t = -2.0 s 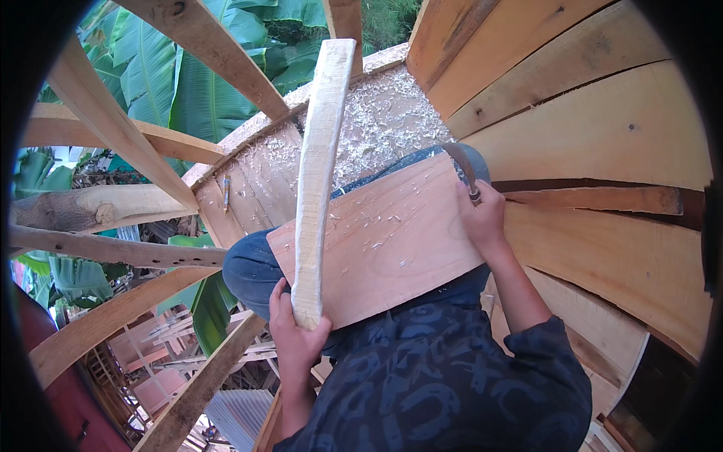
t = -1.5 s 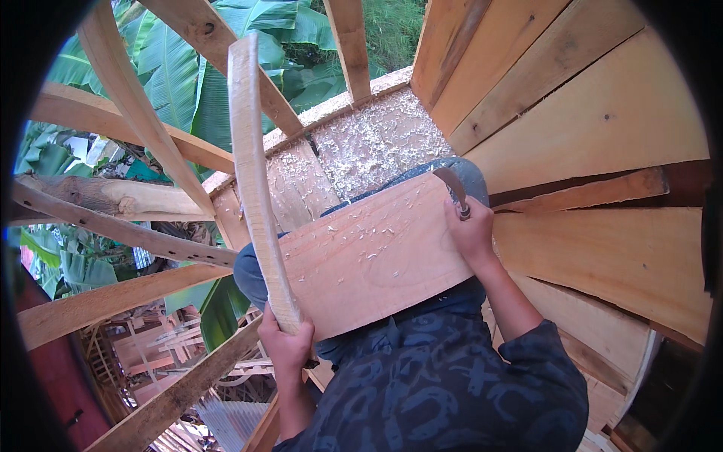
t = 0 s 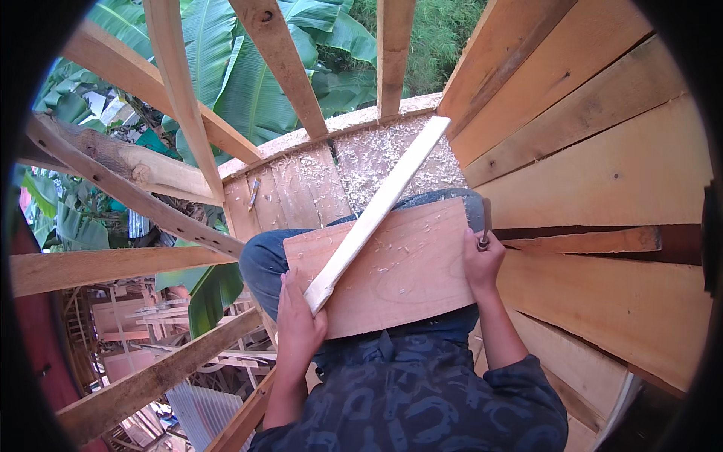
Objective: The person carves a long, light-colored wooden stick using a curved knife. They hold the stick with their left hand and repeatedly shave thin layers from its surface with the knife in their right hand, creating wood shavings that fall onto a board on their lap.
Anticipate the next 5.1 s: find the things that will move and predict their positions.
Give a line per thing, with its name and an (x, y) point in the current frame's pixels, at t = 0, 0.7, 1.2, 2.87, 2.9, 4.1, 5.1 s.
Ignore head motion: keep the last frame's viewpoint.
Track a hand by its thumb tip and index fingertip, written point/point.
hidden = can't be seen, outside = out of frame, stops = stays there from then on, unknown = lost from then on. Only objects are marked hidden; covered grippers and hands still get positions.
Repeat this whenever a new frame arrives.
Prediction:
long pale wooden stick: (378, 210) (313, 190) (390, 212) (398, 229) (399, 232) (393, 223) (398, 224)
curved knife: (486, 220) (479, 216) (445, 233) (467, 178) (467, 184) (407, 234) (441, 192)
left hand: (311, 306)/(295, 267) (282, 305)/(276, 267) (349, 319)/(340, 298) (360, 333)/(349, 313) (360, 334)/(349, 313) (358, 331)/(351, 311) (361, 330)/(352, 308)
right hand: (467, 229)/(473, 245) (459, 229)/(463, 242) (447, 243)/(461, 248) (478, 202)/(481, 206) (473, 207)/(477, 211) (433, 243)/(440, 243) (448, 227)/(455, 228)

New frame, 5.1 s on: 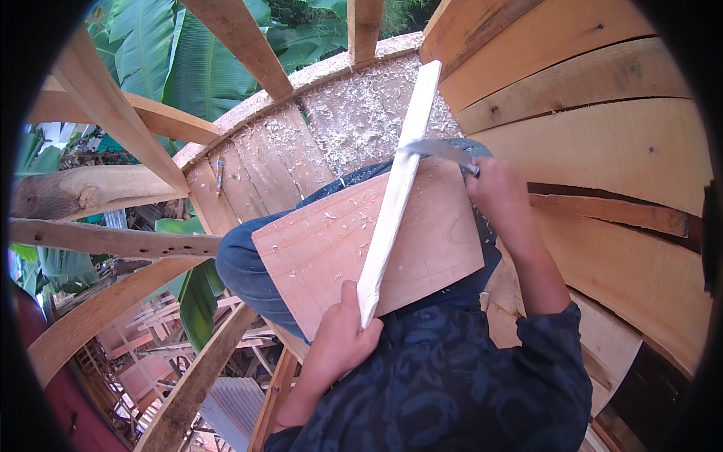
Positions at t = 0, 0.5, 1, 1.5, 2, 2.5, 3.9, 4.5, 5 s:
long pale wooden stick: (398, 192) (403, 194) (393, 191) (400, 199) (398, 207) (407, 221) stops
curved knife: (444, 150) (408, 215) (431, 169) (458, 151) (405, 254) (471, 179) (453, 197) (438, 218) (442, 219)
left hand: (370, 320)/(357, 296) (371, 322)/(357, 298) (373, 321)/(353, 295) (346, 315)/(324, 285) (360, 319)/(334, 296) (375, 329)/(348, 307) (370, 338)/(358, 312) stops
right hand: (456, 191)/(462, 190) (445, 210)/(453, 209) (451, 195)/(457, 194) (469, 191)/(477, 187) (423, 271)/(442, 269) (473, 205)/(495, 215) (460, 203)/(492, 206) (442, 234)/(480, 225) (455, 220)/(490, 223)

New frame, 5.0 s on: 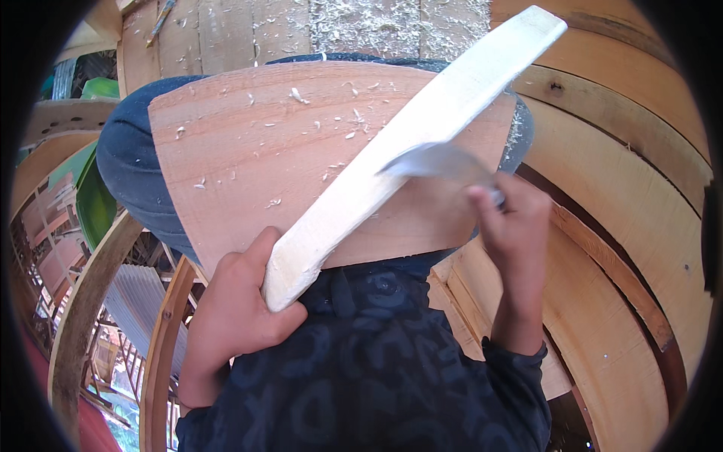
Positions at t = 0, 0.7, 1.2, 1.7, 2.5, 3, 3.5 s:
curved knife: (447, 162) (576, 117) (529, 120) (410, 163) (388, 168) (469, 116) (432, 135)
left hand: (293, 300)/(287, 259) (294, 301)/(284, 262) (315, 288)/(280, 256) (316, 277)/(286, 261) (301, 283)/(276, 264) (302, 285)/(275, 274) (300, 284)/(277, 268)
right hand: (470, 175)/(500, 198) (555, 137)/(552, 174) (513, 146)/(522, 180) (416, 190)/(465, 203) (407, 192)/(460, 204) (468, 145)/(496, 168) (440, 171)/(474, 195)

